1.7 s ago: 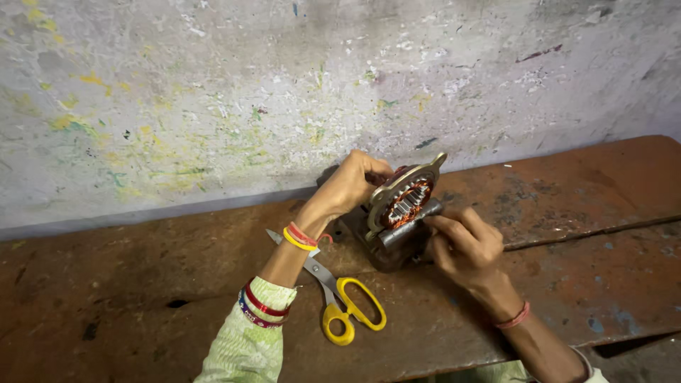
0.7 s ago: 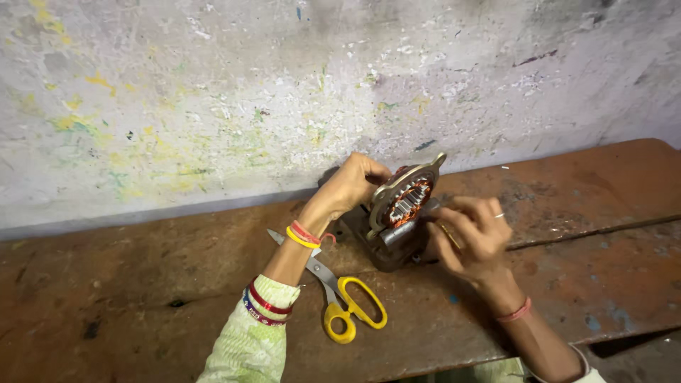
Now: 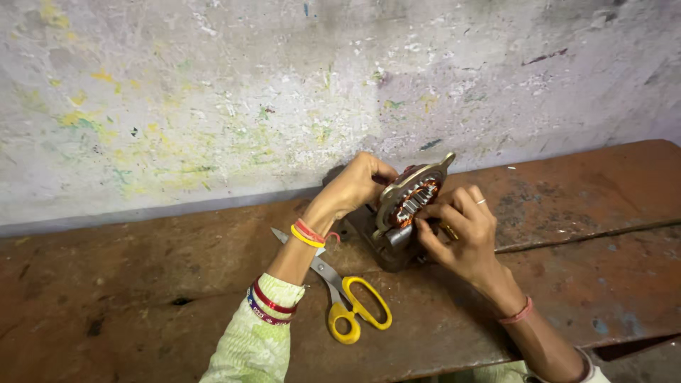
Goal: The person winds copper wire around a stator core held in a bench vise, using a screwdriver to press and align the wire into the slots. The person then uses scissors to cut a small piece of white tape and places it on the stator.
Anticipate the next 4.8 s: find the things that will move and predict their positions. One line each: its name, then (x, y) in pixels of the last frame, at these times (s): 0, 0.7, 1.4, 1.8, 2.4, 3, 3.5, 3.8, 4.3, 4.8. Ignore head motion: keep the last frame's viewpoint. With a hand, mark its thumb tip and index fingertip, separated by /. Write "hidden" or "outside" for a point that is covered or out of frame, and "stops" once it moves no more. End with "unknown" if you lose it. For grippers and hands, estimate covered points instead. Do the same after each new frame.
thin copper wire: (417, 217) (418, 214) (416, 217) (416, 218) (412, 219) (429, 210) (447, 208) (428, 214) (424, 219) (446, 226)
left hand: (391, 198)/(405, 189) (394, 199)/(406, 192) (389, 200)/(404, 192) (390, 199)/(404, 192) (390, 199)/(404, 193) (389, 196)/(401, 192) (392, 197)/(404, 193) (396, 197)/(405, 192) (394, 199)/(405, 195) (386, 198)/(394, 200)
right hand: (422, 219)/(426, 211) (433, 223)/(422, 209) (426, 228)/(422, 215) (420, 221)/(424, 214) (426, 230)/(417, 216) (433, 229)/(439, 207) (448, 226)/(456, 205) (435, 237)/(432, 212) (445, 241)/(426, 217) (458, 263)/(452, 226)

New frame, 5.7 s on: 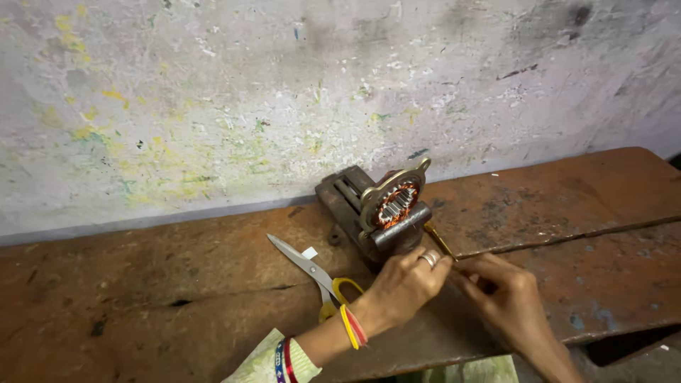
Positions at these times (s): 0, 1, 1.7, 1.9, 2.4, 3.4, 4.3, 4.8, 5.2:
thin copper wire: (453, 266) (407, 195) (391, 190) (389, 191) (402, 209) (397, 216) stops
left hand: (430, 274)/(444, 252) (399, 265)/(392, 249) (382, 193)/(389, 193) (383, 196)/(389, 196) (378, 196)/(390, 191) (377, 189)/(386, 188) (381, 173)/(381, 175) (371, 179)/(384, 171) (372, 199)/(382, 196)
right hand: (460, 282)/(461, 266) (414, 199)/(414, 188) (394, 189)/(397, 184) (392, 190)/(397, 189) (401, 208)/(415, 194) (400, 221)/(400, 209) stops

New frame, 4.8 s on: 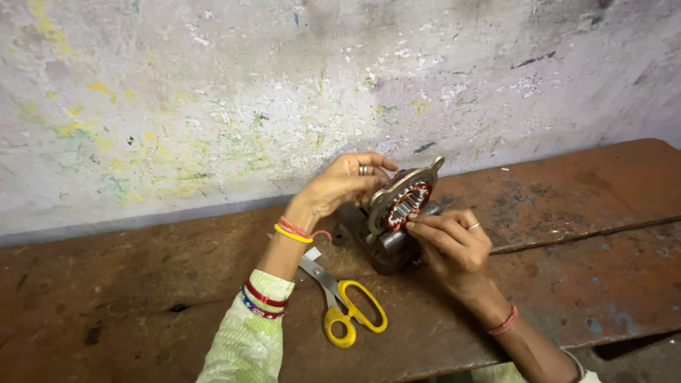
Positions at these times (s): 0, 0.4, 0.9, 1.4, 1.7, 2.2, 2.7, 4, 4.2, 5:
left hand: (380, 182)/(394, 172) (381, 202)/(391, 198) (382, 184)/(385, 189) (381, 200)/(398, 188) (386, 205)/(399, 197) (386, 205)/(400, 197) (387, 205)/(399, 201) (384, 201)/(391, 200) (386, 201)/(395, 196) (389, 203)/(402, 195)

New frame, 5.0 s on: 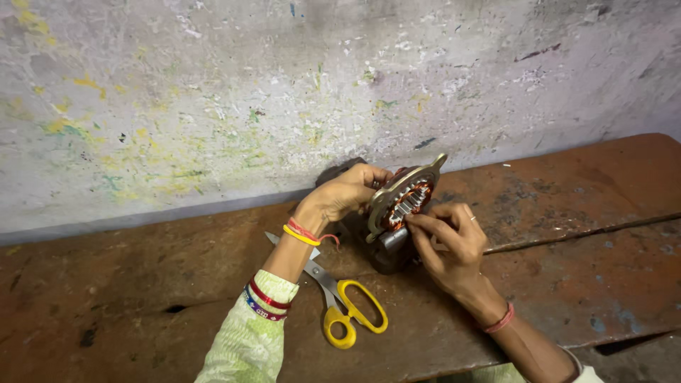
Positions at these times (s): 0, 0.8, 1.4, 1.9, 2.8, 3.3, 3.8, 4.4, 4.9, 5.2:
thin copper wire: (406, 218) (405, 219) (407, 219) (407, 219) (410, 220) (414, 215) (421, 215) (433, 227) (435, 231) (416, 223)
left hand: (389, 201)/(402, 192) (386, 200)/(402, 187) (392, 179)/(404, 172) (403, 198)/(409, 188) (397, 196)/(407, 189) (408, 205)/(418, 186) (404, 197)/(415, 190) (404, 202)/(414, 190) (397, 189)/(411, 190) (397, 195)/(411, 188)
right hand: (414, 224)/(413, 214) (420, 227)/(413, 215) (424, 227)/(415, 214) (423, 227)/(415, 213) (421, 227)/(416, 214) (415, 218)/(426, 210) (424, 223)/(433, 210) (446, 238)/(448, 224) (442, 241)/(454, 220) (421, 229)/(425, 215)

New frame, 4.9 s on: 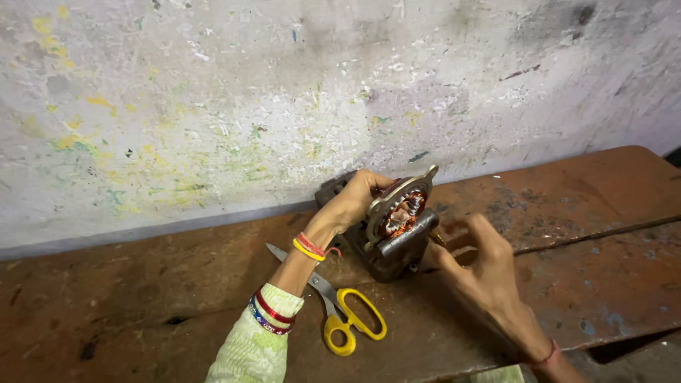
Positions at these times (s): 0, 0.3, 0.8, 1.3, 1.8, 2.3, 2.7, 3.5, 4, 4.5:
thin copper wire: (431, 236) (414, 229) (409, 224) (406, 225) (403, 228) (403, 229) (418, 225) (421, 228) (421, 220) (418, 218)
left hand: (394, 198)/(407, 198) (394, 204)/(407, 197) (389, 209)/(406, 193) (389, 206)/(401, 196) (382, 212)/(400, 199) (377, 215)/(398, 197) (381, 209)/(398, 197) (384, 208)/(395, 201) (386, 209)/(393, 203) (387, 204)/(398, 193)
right hand: (438, 247)/(449, 225) (418, 235)/(421, 221) (418, 229)/(415, 218) (412, 229)/(413, 219) (414, 235)/(408, 223) (419, 234)/(408, 224) (424, 228)/(429, 219) (426, 228)/(432, 227) (425, 226)/(426, 216) (425, 224)/(423, 215)

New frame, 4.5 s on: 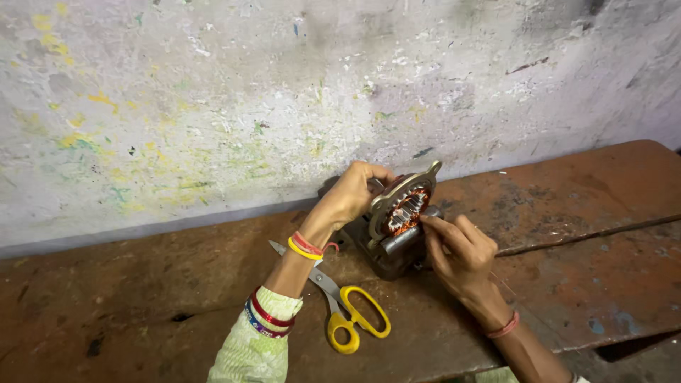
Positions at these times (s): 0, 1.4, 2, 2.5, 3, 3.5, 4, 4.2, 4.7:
thin copper wire: (421, 218) (432, 224) (432, 230) (444, 242) (456, 240) (414, 224) stops
right hand: (428, 224)/(426, 215) (439, 228)/(439, 218) (441, 231)/(441, 226) (452, 242)/(455, 244) (466, 243)/(465, 244) (422, 232)/(418, 220) stops

